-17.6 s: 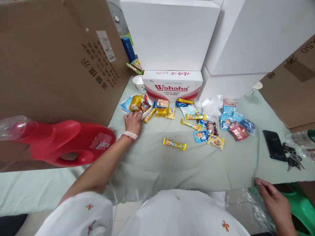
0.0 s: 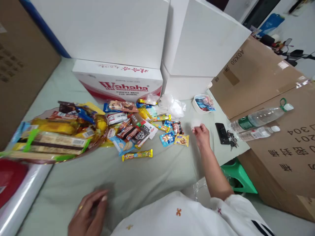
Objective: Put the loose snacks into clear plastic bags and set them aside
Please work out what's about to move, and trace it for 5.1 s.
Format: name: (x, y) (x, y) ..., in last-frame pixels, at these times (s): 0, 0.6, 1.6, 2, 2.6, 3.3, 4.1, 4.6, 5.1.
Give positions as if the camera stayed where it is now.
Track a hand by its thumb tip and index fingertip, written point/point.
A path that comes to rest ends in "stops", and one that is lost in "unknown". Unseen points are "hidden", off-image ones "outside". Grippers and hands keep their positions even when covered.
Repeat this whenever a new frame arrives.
clear plastic bag: (196, 125) (154, 168) (155, 172) (154, 170) (157, 171) (163, 174) (161, 177) (164, 179) (167, 180)
left hand: (106, 196)/(108, 192) (154, 162)/(151, 163) (153, 170)/(153, 169) (135, 170)/(138, 168) (142, 185)/(149, 182) (167, 159)/(162, 158) (144, 159)/(141, 164) (162, 159)/(161, 159) (171, 155)/(167, 154)
right hand: (196, 125)/(195, 125) (188, 148)/(189, 147) (159, 164)/(157, 163) (177, 171)/(174, 171) (160, 159)/(161, 158) (167, 150)/(164, 150) (171, 149)/(171, 148) (171, 152)/(169, 147) (169, 157)/(167, 153)

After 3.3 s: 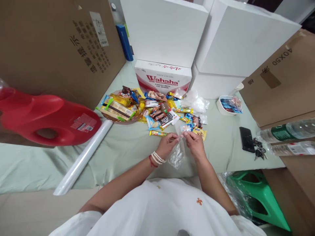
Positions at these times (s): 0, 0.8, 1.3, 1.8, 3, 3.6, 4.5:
clear plastic bag: (177, 151) (175, 154) (177, 156) (180, 157) (179, 146) (165, 150) (166, 148)
left hand: (183, 139)/(178, 139) (164, 136)/(161, 140) (179, 138)/(177, 139) (186, 136)/(183, 137) (166, 132)/(164, 133) (142, 131)/(142, 136) (159, 140)/(147, 134)
right hand: (184, 132)/(181, 134) (187, 133)/(187, 134) (187, 136)/(185, 133) (185, 139)/(183, 137) (191, 135)/(190, 136) (187, 129)/(190, 133) (179, 140)/(185, 134)

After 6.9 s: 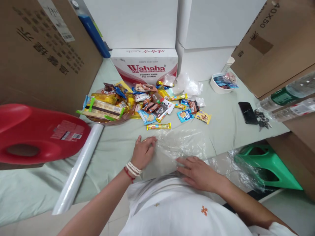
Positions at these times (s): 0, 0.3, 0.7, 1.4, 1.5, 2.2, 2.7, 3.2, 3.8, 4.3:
clear plastic bag: (180, 147) (177, 150) (180, 146) (174, 144) (173, 144) (176, 151) (178, 154) (174, 148) stops
brown and white snack packet: (160, 110) (160, 110) (160, 110) (160, 110) (160, 110) (160, 110) (160, 110) (161, 109) (160, 96) (169, 90)
left hand: (155, 146)/(158, 146) (160, 155)/(159, 153) (150, 158)/(155, 160) (141, 150)/(146, 149) (139, 142)/(144, 142) (154, 154)/(157, 155) (163, 150)/(161, 137) (159, 149)/(157, 136) stops
right hand: (183, 180)/(176, 172) (191, 155)/(183, 151) (182, 131)/(178, 126) (177, 143)/(177, 126) (175, 143)/(176, 126) (176, 146)/(173, 125) (178, 152)/(175, 134) (158, 110)/(162, 106) (159, 96)/(162, 94) (167, 94)/(171, 93)

